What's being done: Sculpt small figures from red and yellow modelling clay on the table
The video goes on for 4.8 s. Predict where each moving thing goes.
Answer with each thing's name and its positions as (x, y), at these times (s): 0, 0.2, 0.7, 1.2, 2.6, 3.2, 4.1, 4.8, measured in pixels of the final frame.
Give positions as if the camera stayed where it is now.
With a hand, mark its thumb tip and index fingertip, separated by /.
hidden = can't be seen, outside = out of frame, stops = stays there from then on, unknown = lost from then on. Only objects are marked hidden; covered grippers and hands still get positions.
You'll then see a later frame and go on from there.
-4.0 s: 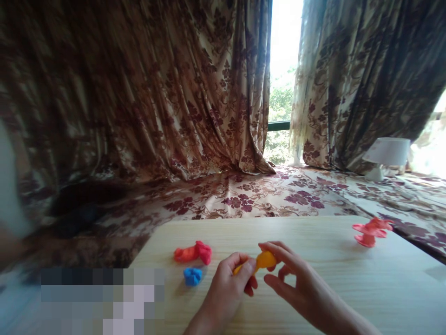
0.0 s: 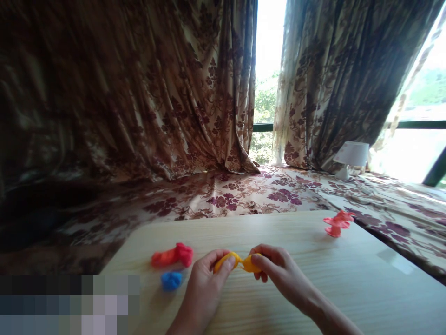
larger yellow clay piece: (227, 262) (233, 263) (239, 272) (225, 257) (213, 246) (228, 273) stops
smaller yellow clay piece: (252, 263) (252, 254) (257, 263) (284, 233) hidden (268, 241) (258, 240) (244, 258)
left hand: (236, 257)/(238, 256) (234, 254)/(236, 253) (240, 257)/(242, 281) (227, 249)/(228, 249) (216, 241)/(213, 235) (231, 267)/(233, 260) (224, 254)/(228, 248) (246, 267)/(243, 251)
right hand: (252, 253)/(246, 264) (253, 247)/(245, 249) (247, 263)/(249, 269) (273, 228)/(271, 229) (271, 230)/(269, 245) (265, 242)/(259, 231) (260, 239)/(258, 237) (248, 254)/(244, 256)

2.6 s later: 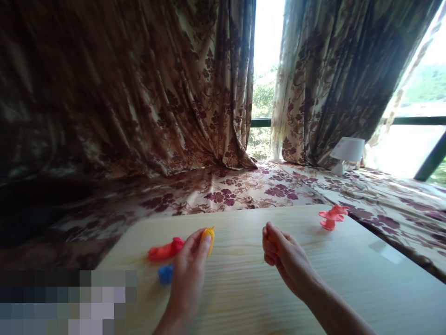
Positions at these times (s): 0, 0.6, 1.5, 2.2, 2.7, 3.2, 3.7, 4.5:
larger yellow clay piece: (208, 239) (223, 266) (222, 264) (222, 264) (222, 264) (222, 264) (222, 264) (249, 256)
smaller yellow clay piece: hidden (264, 235) (254, 234) (239, 251) (208, 261) (218, 259) (226, 258) hidden
left hand: (212, 235)/(209, 229) (227, 260)/(229, 254) (220, 248)/(224, 242) (242, 260)/(238, 244) (208, 237)/(211, 249) (248, 286)/(255, 274) (226, 264)/(232, 247) (213, 263)/(225, 259)
right hand: (267, 223)/(265, 239) (260, 235)/(255, 225) (256, 232)/(254, 231) (243, 247)/(240, 250) (252, 236)/(245, 237) (248, 247)/(243, 252) (245, 263)/(231, 255) (252, 259)/(247, 255)

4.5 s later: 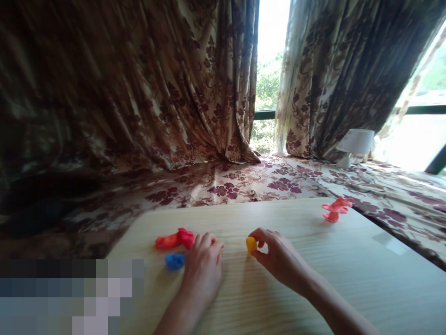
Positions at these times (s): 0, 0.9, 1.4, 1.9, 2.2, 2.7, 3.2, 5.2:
larger yellow clay piece: (252, 246) (251, 245) (244, 251) (237, 238) (238, 240) (240, 245) (239, 249) hidden
left hand: (217, 251)/(228, 249) (227, 246)/(234, 237) (225, 244)/(230, 231) (239, 246)/(240, 231) (236, 238)/(239, 231) (235, 238)/(238, 234) (239, 241)/(241, 243) (242, 262)/(243, 247)
right hand: (255, 249)/(250, 245) (251, 244)/(248, 243) (245, 250)/(242, 253) (248, 234)/(242, 232) (242, 246)/(236, 233) (243, 254)/(235, 245) (244, 248)/(237, 249) (284, 308)/(271, 276)

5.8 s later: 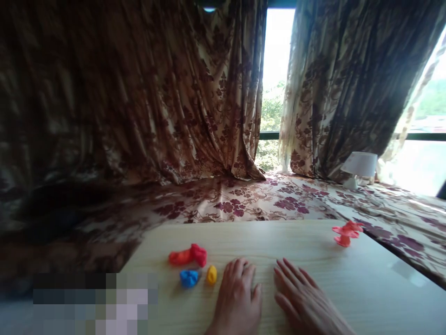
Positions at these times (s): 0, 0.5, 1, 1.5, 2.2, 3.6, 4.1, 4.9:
larger yellow clay piece: hidden (291, 306) (259, 253) (264, 276) hidden (257, 270) (264, 273) (277, 299)
left hand: (255, 283)/(257, 267) (252, 260)/(253, 250) (261, 266)/(260, 254) (263, 284)/(266, 273) (261, 288)/(265, 286) (263, 277)/(265, 265) (268, 282)/(273, 271) (279, 307)/(288, 300)
right hand: (277, 296)/(270, 269) (285, 286)/(273, 260) (264, 251)/(258, 239) (266, 262)/(254, 238) (245, 263)/(240, 242) (264, 268)/(257, 262) (264, 275)/(255, 265) (260, 255)/(250, 235)

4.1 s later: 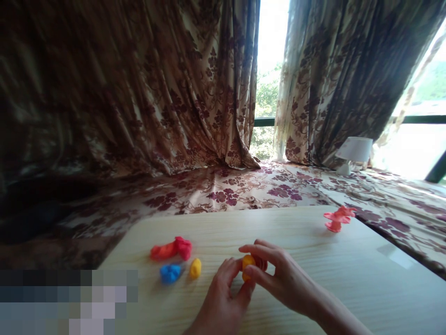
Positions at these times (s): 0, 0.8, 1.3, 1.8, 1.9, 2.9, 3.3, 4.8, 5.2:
larger yellow clay piece: (249, 267) (262, 295) (261, 292) (260, 287) (260, 286) (245, 255) (244, 257) (259, 281) (259, 274)
left hand: (253, 277)/(259, 264) (265, 301)/(275, 294) (265, 302)/(272, 291) (263, 297)/(270, 282) (263, 300)/(269, 283) (239, 262)/(240, 247) (239, 261)/(240, 245) (268, 286)/(270, 278) (264, 284)/(265, 280)
right hand: (249, 269)/(240, 259) (244, 249)/(236, 227) (247, 239)/(242, 224) (239, 255)/(237, 232) (247, 241)/(242, 228) (250, 264)/(242, 246) (248, 266)/(240, 251) (248, 240)/(243, 226) (247, 227)/(243, 216)

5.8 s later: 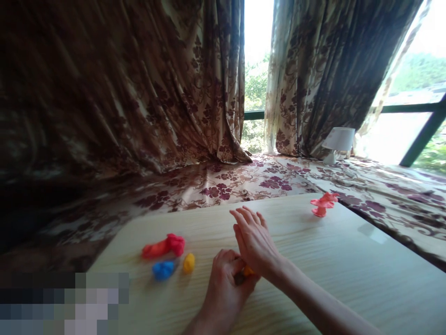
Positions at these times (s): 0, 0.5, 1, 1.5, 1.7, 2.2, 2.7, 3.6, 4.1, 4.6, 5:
larger yellow clay piece: (248, 272) (247, 262) (251, 261) (256, 273) (258, 268) (257, 271) (245, 255) hidden hidden hidden hidden
left hand: (257, 274)/(256, 273) (251, 269)/(253, 261) (253, 269)/(253, 255) (257, 276)/(260, 273) (256, 277)/(260, 276) (258, 277)/(259, 274) (245, 265)/(248, 254) (207, 238)/(214, 227) (215, 250)/(225, 246) (215, 248)/(224, 244) (217, 248)/(225, 242)
right hand: (240, 222)/(232, 209) (249, 213)/(241, 202) (248, 223)/(240, 216) (244, 226)/(237, 219) (248, 224)/(241, 217) (249, 228)/(240, 221) (251, 226)/(240, 216) (230, 264)/(227, 242) (238, 282)/(229, 257) (247, 315)/(227, 282) (244, 313)/(228, 282)

